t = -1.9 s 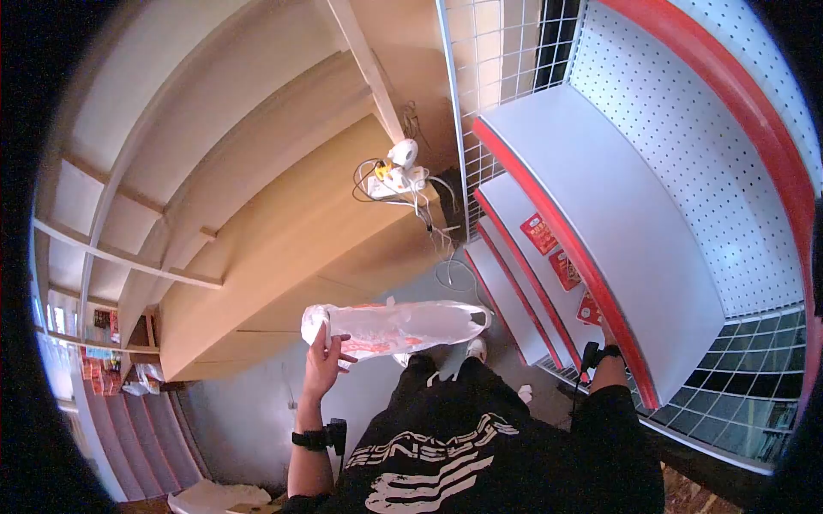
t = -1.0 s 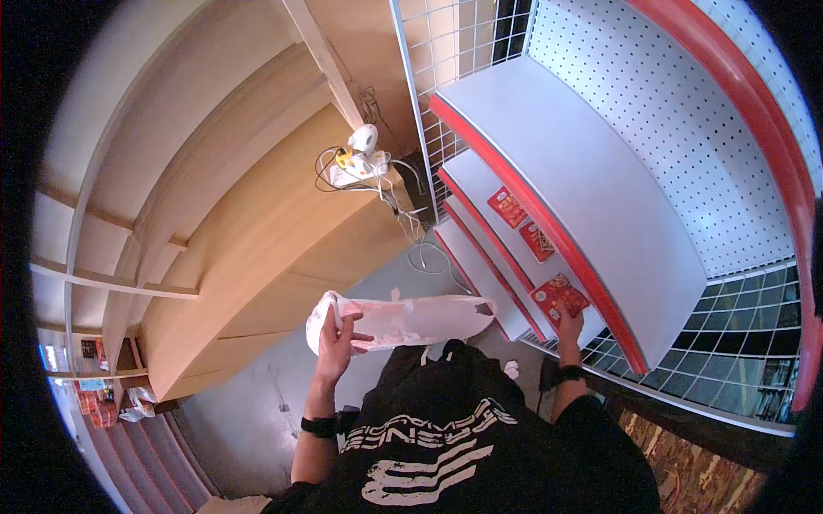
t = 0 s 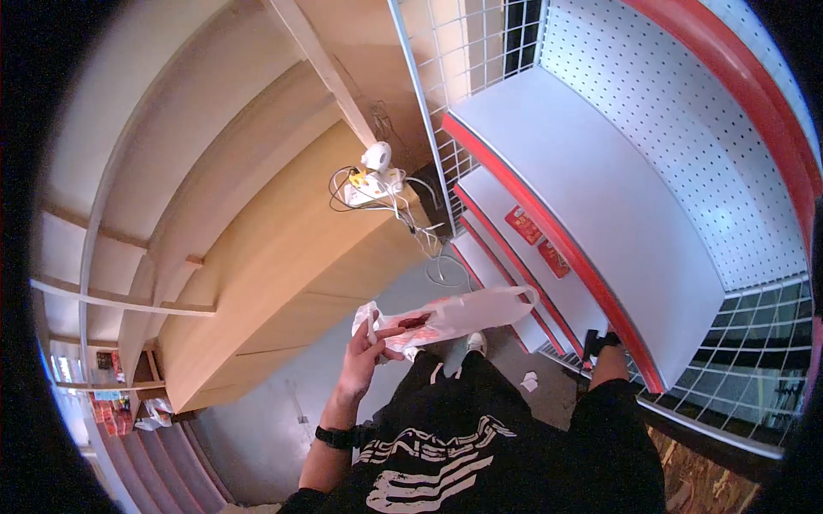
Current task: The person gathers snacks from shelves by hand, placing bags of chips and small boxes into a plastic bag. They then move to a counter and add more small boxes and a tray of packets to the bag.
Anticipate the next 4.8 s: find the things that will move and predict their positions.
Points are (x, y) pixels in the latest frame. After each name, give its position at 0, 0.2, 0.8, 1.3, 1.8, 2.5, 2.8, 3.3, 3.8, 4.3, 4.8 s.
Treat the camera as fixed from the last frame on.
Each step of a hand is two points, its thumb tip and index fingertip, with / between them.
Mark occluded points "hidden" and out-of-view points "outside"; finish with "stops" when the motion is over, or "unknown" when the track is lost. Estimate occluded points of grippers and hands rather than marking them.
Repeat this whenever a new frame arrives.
white plastic bag: (440, 321) (443, 315) (448, 316) (436, 329) (448, 325) (413, 307) (392, 311) (384, 302) (390, 287) (399, 298) (397, 328)
red snack packet: hidden hidden (586, 313) (560, 301) (423, 318) hidden hidden hidden hidden hidden hidden
pair of red snack packets: (554, 258) (554, 258) (554, 258) (554, 258) (554, 258) (554, 258) (549, 261) (564, 275) (490, 272) (383, 328) hidden
left hand: (384, 344)/(377, 313) (373, 340)/(366, 311) (373, 338)/(366, 311) (374, 331)/(367, 302) (386, 324)/(375, 288) (365, 344)/(355, 316) (348, 353)/(337, 331) (338, 341)/(330, 324) (347, 330)/(344, 309) (352, 332)/(351, 305) (356, 340)/(356, 327)
right hand: (569, 279)/(582, 271) (562, 277)/(574, 272) (576, 291)/(589, 294) (570, 303)/(576, 299) (429, 329)/(421, 310) (559, 254)/(572, 246) (551, 258)/(568, 249) (574, 278)/(592, 270) (506, 283)/(516, 270) (402, 332)/(384, 315) (493, 256)/(507, 242)

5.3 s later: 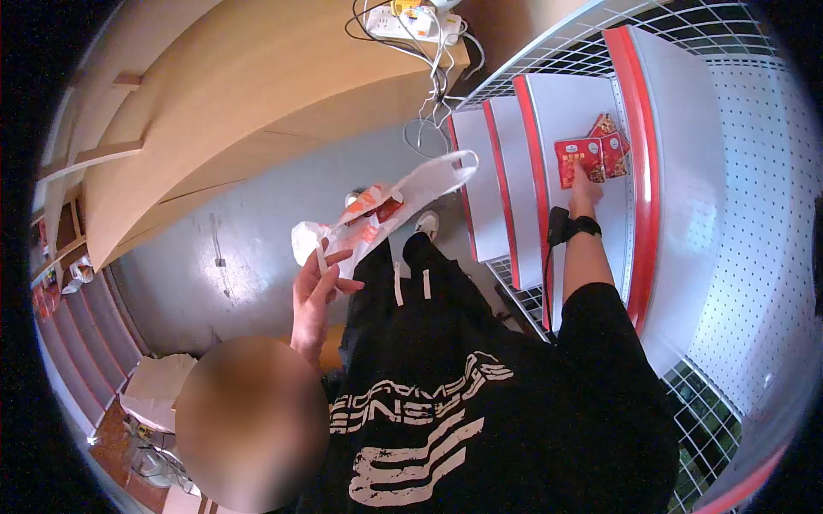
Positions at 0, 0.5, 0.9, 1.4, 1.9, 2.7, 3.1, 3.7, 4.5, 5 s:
white plastic bag: (379, 215) (375, 189) (377, 188) (360, 198) (366, 206) (385, 230) (388, 270) (291, 399) (194, 459) (197, 486)
bunch of red snack packets: (588, 158) (604, 154) (599, 144) (592, 154) (598, 134) (587, 195) (579, 258) (340, 311) hidden hidden
left hand: (333, 267)/(328, 241) (325, 245)/(323, 227) (301, 256)/(299, 237) (293, 260)/(295, 242) (295, 269)/(297, 254) (319, 288)/(326, 269) (322, 306)/(334, 299) (254, 410)/(261, 371) (187, 464)/(182, 437) (186, 488)/(169, 459)
right hand: (575, 159)/(590, 190) (613, 164)/(624, 174) (594, 139)/(618, 150) (589, 148)/(601, 163) (606, 129)/(620, 147) (588, 186)/(601, 205) (582, 257)/(591, 261) (356, 312)/(364, 269) (240, 384)/(215, 372) (235, 399)/(227, 396)

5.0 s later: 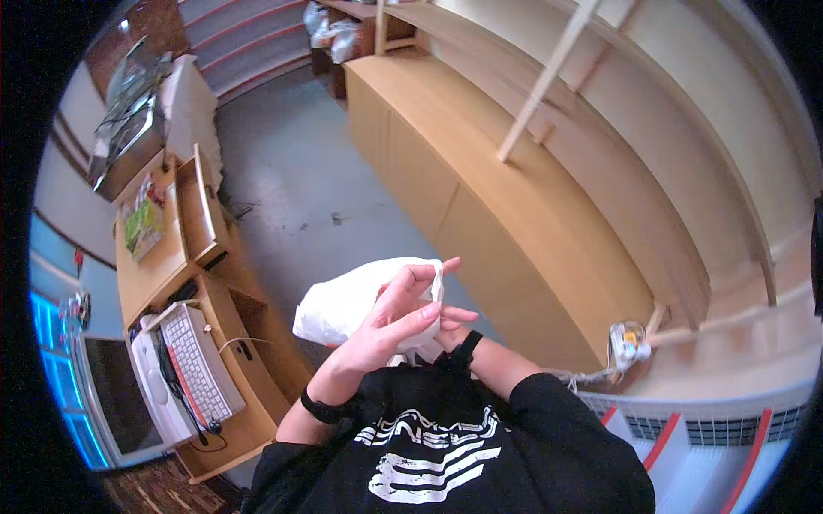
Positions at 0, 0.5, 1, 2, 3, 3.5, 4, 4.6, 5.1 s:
white plastic bag: (364, 302) (398, 281) (409, 222) (275, 173) (243, 155) (232, 169) (224, 180) (235, 173) (235, 169)
red box of snack packets: (153, 194) (153, 194) (153, 194) (153, 194) (153, 194) (153, 194) (144, 197) (151, 202) (151, 174)
left hand: (434, 304)/(450, 270) (345, 272)/(346, 271) (348, 217)/(351, 224) (270, 179)/(273, 180) (231, 181)/(234, 181) (227, 198)/(231, 198) (238, 193)/(241, 194) (252, 174)/(256, 170) (248, 177)/(250, 178)
right hand: (395, 331)/(383, 316) (486, 284)/(489, 273) (496, 320)/(496, 323) (395, 181)/(397, 181) (294, 134)/(295, 137) (220, 140)/(219, 147) (147, 184)/(153, 194) (164, 186)/(160, 191) (167, 148)/(162, 158)

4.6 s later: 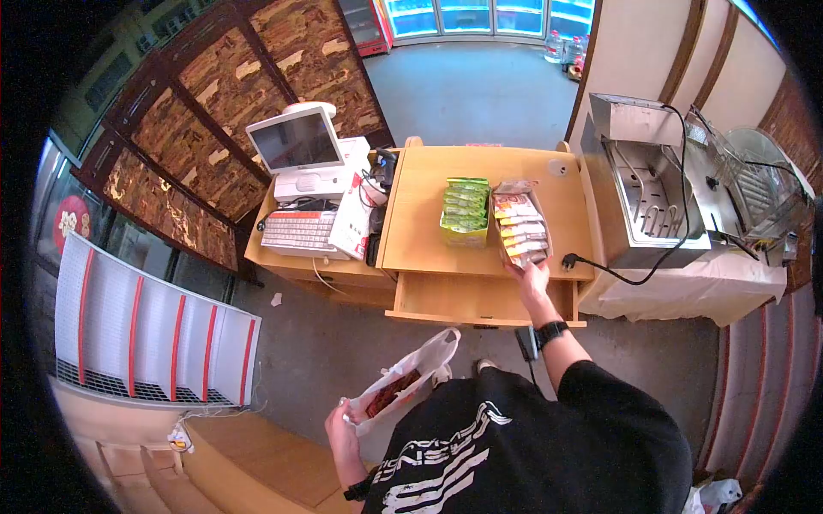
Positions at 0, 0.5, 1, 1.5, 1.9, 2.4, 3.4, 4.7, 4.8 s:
white plastic bag: (400, 384) (410, 387) (370, 375) (344, 379) (358, 389) (349, 388) (361, 395) (388, 368) (388, 370)
red box of snack packets: (519, 227) (534, 241) (429, 349) (401, 355) (403, 363) (404, 359) (392, 372) (369, 373) (370, 375)
left hand: (344, 402)/(350, 408) (336, 396)/(340, 397) (324, 383)/(325, 370) (310, 367)/(306, 348) (322, 370)/(319, 354) (317, 373)/(313, 352) (311, 376)/(310, 360) (314, 393)/(312, 379) (319, 393)/(317, 378)
right hand: (525, 259)/(529, 249) (560, 283)/(552, 269) (482, 347)/(466, 340) (450, 345)/(431, 333) (450, 350)/(433, 345) (451, 350)/(432, 341) (437, 359)/(418, 348) (437, 255)/(435, 259) (463, 224)/(456, 231)

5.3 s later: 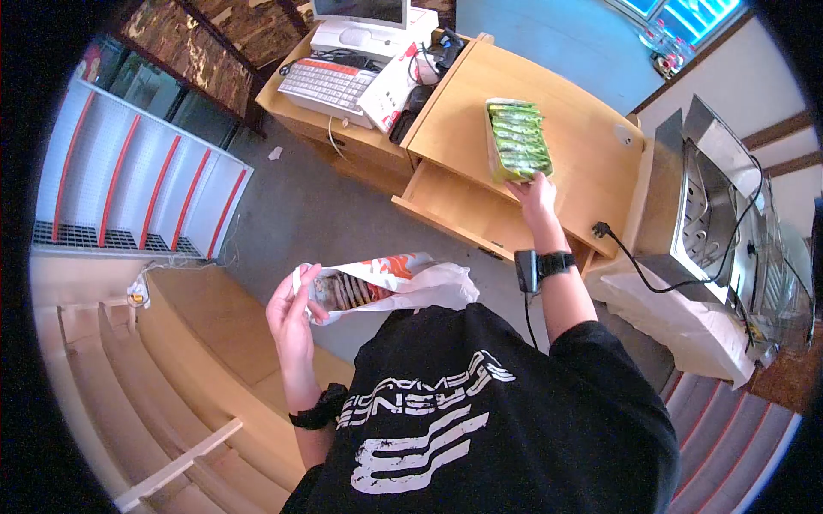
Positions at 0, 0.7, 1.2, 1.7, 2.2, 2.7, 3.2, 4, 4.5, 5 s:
white plastic bag: (386, 287) (356, 275) (340, 278) (340, 290) (332, 284) (335, 277) (338, 280) (346, 278) (383, 287) (374, 269)
red box of snack packets: (345, 290) (338, 274) hidden hidden hidden (326, 273) hidden hidden hidden hidden
green box of snack packets: (517, 140) (428, 240) (405, 266) (403, 274) (400, 273) (415, 277) (408, 268) (410, 260) (376, 266) (331, 265)
left hand: (302, 285)/(305, 267) (296, 273)/(298, 251) (316, 265)/(316, 238) (321, 264)/(322, 239) (313, 265)/(317, 247) (299, 256)/(307, 243) (307, 270)/(318, 255) (307, 258)/(320, 242) (330, 260)/(335, 231) (304, 271)/(313, 247)
right hand: (533, 171)/(527, 166) (494, 249)/(481, 244) (461, 256)/(449, 253) (462, 261)/(446, 248) (460, 260)/(444, 242) (475, 260)/(461, 255) (465, 259)/(454, 255) (466, 259)/(457, 256) (398, 256)/(393, 250) (432, 277)/(454, 248)

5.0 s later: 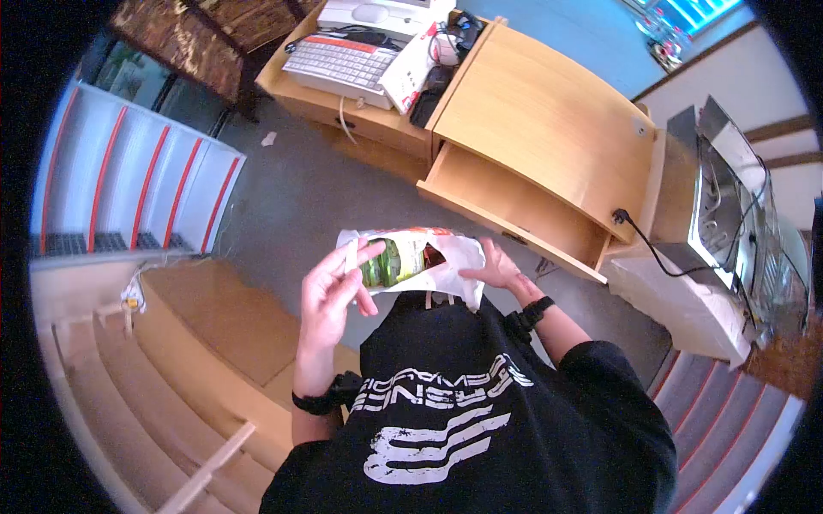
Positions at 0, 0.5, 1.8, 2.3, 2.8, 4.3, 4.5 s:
white plastic bag: (414, 260) (423, 265) (524, 428) (498, 416) (500, 430) outside outside
wooden drawer: (514, 211) (514, 211) (540, 243) (559, 221) (578, 235) hidden hidden
left hand: (355, 269)/(360, 240) (421, 311)/(440, 275) (551, 246)/(541, 253) (577, 230)/(565, 230) (573, 286)/(565, 290) (576, 487)/(554, 474) (565, 507)/(549, 504)
right hand: (463, 264)/(483, 234) (450, 308)/(462, 302) (526, 426)/(521, 425) (488, 448)/(486, 443) (485, 458)/(483, 457) (574, 507)/(576, 507) (574, 510)/(575, 511)

